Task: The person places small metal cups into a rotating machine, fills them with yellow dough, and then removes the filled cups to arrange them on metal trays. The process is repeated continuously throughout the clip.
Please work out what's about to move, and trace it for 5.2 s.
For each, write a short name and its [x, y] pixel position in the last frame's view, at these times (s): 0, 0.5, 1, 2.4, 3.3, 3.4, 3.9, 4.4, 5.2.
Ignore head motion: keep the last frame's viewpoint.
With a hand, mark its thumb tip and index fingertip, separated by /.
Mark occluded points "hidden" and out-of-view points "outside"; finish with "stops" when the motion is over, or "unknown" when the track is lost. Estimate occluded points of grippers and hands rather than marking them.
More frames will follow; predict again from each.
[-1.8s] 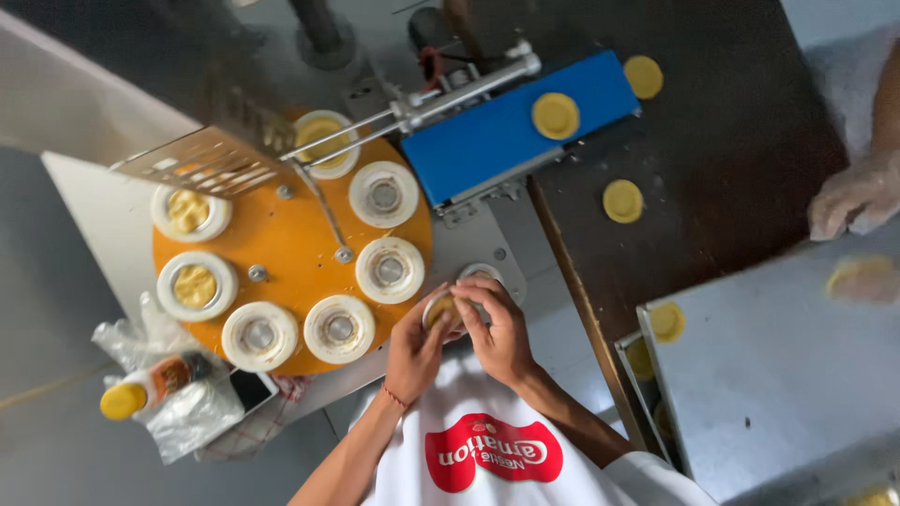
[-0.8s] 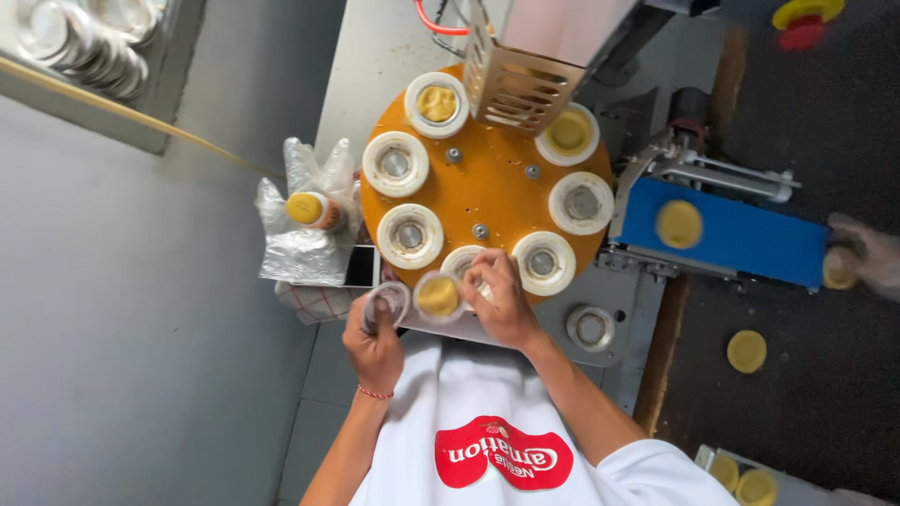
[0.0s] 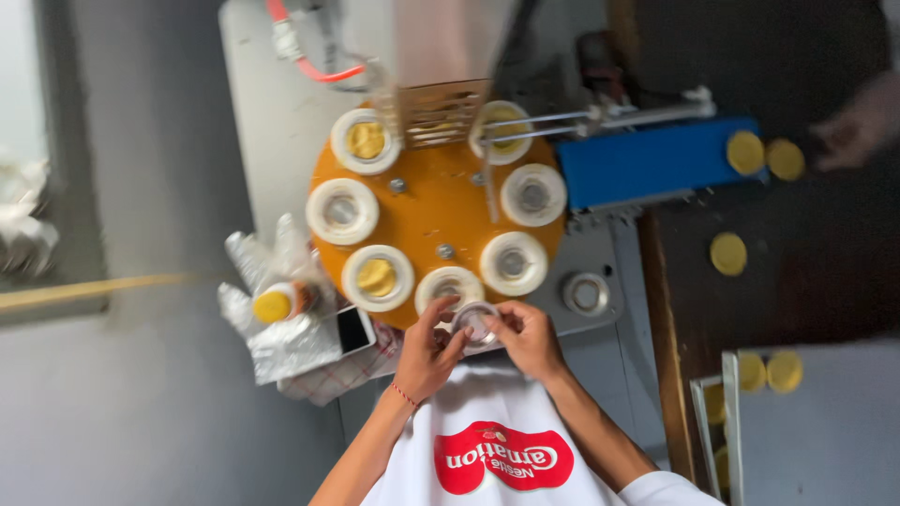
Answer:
empty metal cup: [475, 325] [580, 295] [582, 285] stops
left hand: [465, 330]/[456, 300] [497, 341]/[499, 318] [566, 399]/[541, 406] outside outside outside outside outside outside
right hand: [483, 319]/[487, 314] [592, 298]/[610, 305] [585, 387]/[578, 413] outside outside outside outside outside outside

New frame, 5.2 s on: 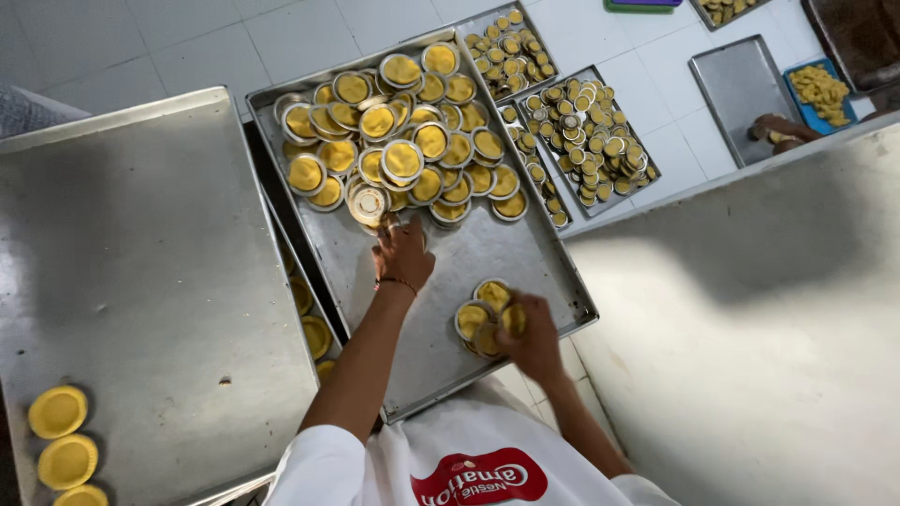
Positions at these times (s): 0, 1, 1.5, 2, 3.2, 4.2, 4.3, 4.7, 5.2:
stack of dough-filled metal cups: [475, 323] [469, 325] [421, 343] [339, 426] outside outside outside outside outside
stack of dough-filled metal cups: [513, 319] [502, 328] [452, 331] [471, 318] outside outside outside outside outside
left hand: [427, 255]/[416, 215] [464, 348]/[466, 295] [424, 350]/[409, 300] [365, 438]/[328, 395] outside outside outside outside outside
right hand: [499, 334]/[509, 295] [493, 359]/[495, 307] [445, 351]/[430, 319] [474, 340]/[449, 303] outside outside outside outside outside

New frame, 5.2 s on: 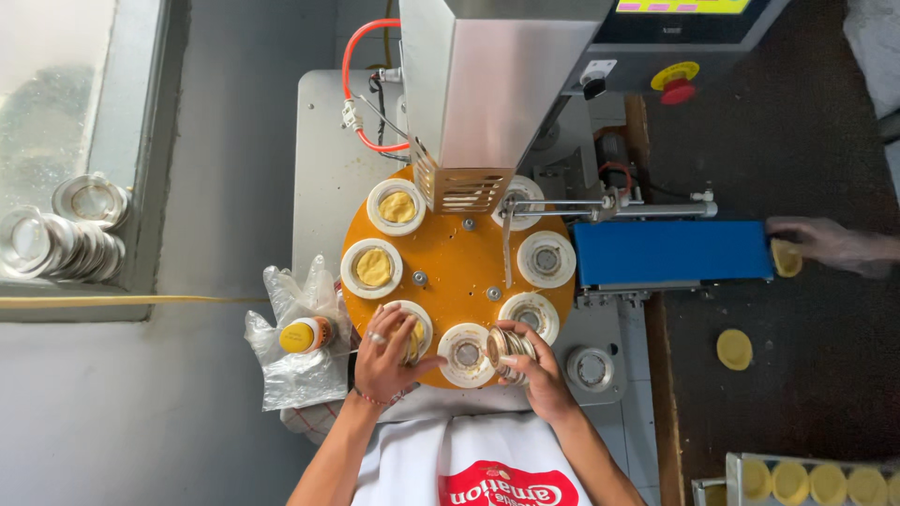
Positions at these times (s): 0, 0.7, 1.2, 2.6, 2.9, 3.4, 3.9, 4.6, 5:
stack of dough-filled metal cups: [510, 351] [535, 345] [541, 339] [569, 389] [545, 394] [505, 392] [510, 403] [606, 375] [598, 367]
metal cup with yellow dough: hidden hidden hidden hidden hidden [468, 435] [504, 438] [720, 394] [677, 368]
left hand: [445, 363]/[414, 320] [497, 366]/[488, 341] [382, 286]/[375, 259] [549, 367]/[550, 344] [538, 406]/[539, 385] [452, 396]/[453, 387] [467, 394]/[473, 387] [544, 364]/[565, 358] [522, 360]/[545, 347]
right hand: [507, 359]/[497, 328] [514, 356]/[529, 321] [524, 352]/[532, 313] [582, 375]/[567, 354] [559, 360]/[527, 365] [518, 373]/[488, 364] [522, 387]/[507, 374] [587, 380]/[594, 357] [579, 376]/[590, 349]

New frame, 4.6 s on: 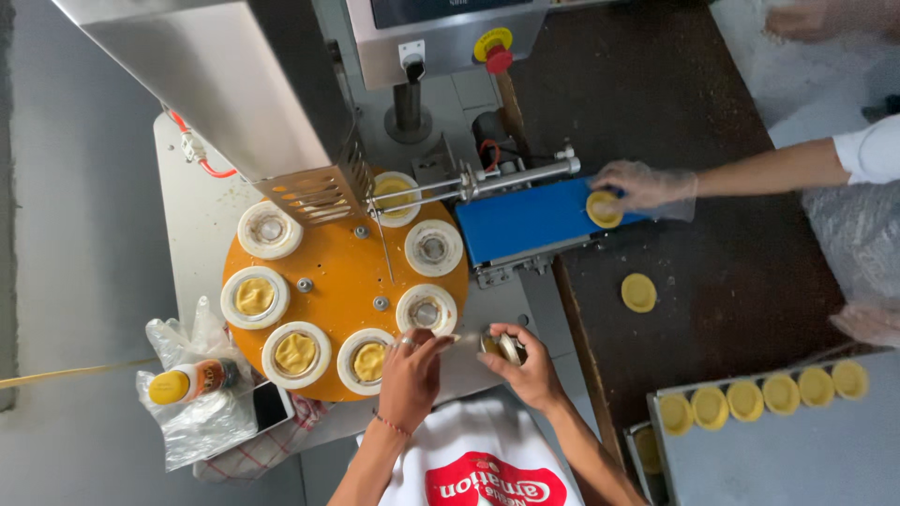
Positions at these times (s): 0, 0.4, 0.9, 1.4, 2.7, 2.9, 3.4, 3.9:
stack of dough-filled metal cups: [503, 347] [493, 341] [496, 357] [524, 356] hidden hidden hidden hidden
metal cup with yellow dough: [453, 340] [419, 325] [449, 331] [449, 331] [449, 331] [449, 331] [449, 331] hidden
metal cup with yellow dough: hidden hidden hidden hidden [464, 267] [442, 239] [427, 315] [427, 315]
left hand: [435, 351]/[453, 340] [413, 352]/[430, 334] [487, 365]/[480, 339] [438, 275]/[455, 244] [460, 296]/[477, 277] [452, 277]/[457, 254] [469, 372]/[468, 361] [534, 498]/[528, 494]
right hand: [484, 357]/[491, 333] [475, 354]/[484, 326] [492, 350]/[486, 334] [521, 336]/[512, 333] [517, 346]/[518, 343] [526, 345]/[526, 341] [488, 367]/[489, 352] outside

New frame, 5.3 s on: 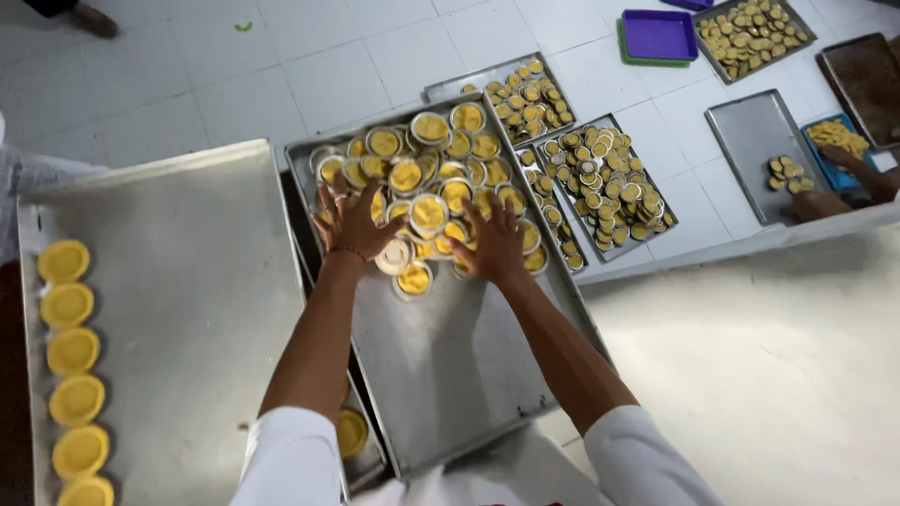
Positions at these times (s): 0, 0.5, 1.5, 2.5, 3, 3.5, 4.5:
pile of dough-filled metal cups: [429, 218] [440, 256] [482, 363] [471, 371] [471, 371] [471, 371] hidden
stack of dough-filled metal cups: hidden hidden hidden [366, 316] [380, 336] [353, 497] outside
stack of dough-filled metal cups: hidden hidden hidden [413, 314] [376, 268] [402, 352] outside
left hand: [406, 217]/[377, 179] [430, 271]/[411, 229] [470, 393]/[481, 351] [379, 331]/[368, 298] [405, 357]/[382, 306] outside/[345, 457] outside
right hand: [446, 242]/[464, 199] [454, 282]/[459, 238] [508, 363]/[508, 319] [397, 341]/[405, 312] [377, 294]/[364, 252] [409, 354]/[382, 331] outside

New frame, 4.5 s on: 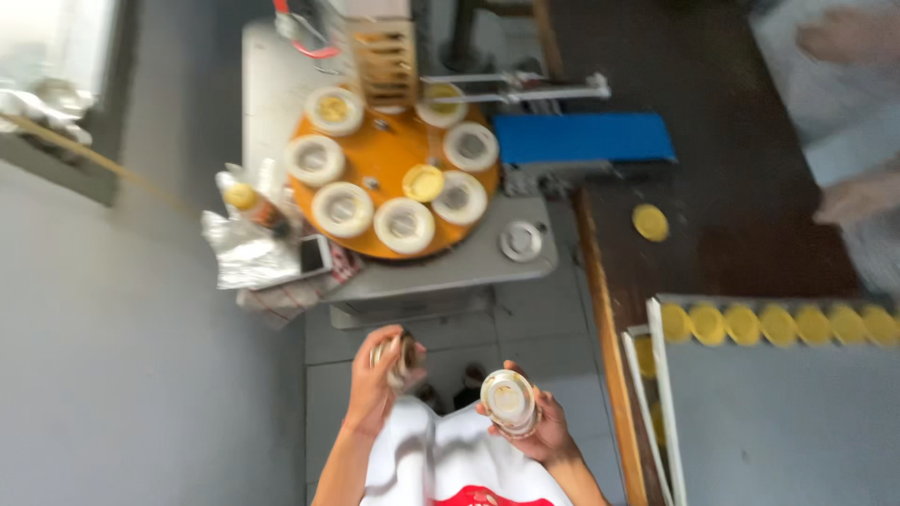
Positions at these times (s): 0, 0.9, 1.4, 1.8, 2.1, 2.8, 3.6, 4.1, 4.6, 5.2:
stack of dough-filled metal cups: [398, 360] [344, 223] [343, 201] [340, 192] hidden hidden hidden hidden hidden hidden
stack of dough-filled metal cups: [509, 402] [458, 251] [443, 237] [449, 225] [457, 223] [492, 261] [442, 237] [432, 247] [453, 186] [448, 202]
cup with pressed yellow tart shell: [423, 183] [423, 183] [423, 183] [423, 183] [384, 186] [440, 154] [440, 154] [440, 154] hidden hidden
metal cup with yellow dough: hidden hidden hidden hidden hidden hidden [407, 237] [360, 240] [398, 214] [405, 203]
left hand: [398, 342]/[400, 332] [347, 230]/[345, 204] [358, 200]/[343, 182] [365, 212]/[369, 197] [370, 241]/[379, 214] [413, 230]/[420, 207] [426, 244]/[418, 204] [362, 240]/[371, 231] [404, 251]/[411, 222] [431, 228]/[437, 184]
right hand: [537, 392]/[508, 366] [465, 235]/[445, 234] [439, 233]/[428, 222] [444, 222]/[439, 212] [453, 218]/[446, 209] [495, 249]/[473, 248] [428, 241]/[427, 236] [428, 238]/[412, 244] [445, 195]/[447, 167] [422, 198]/[444, 185]

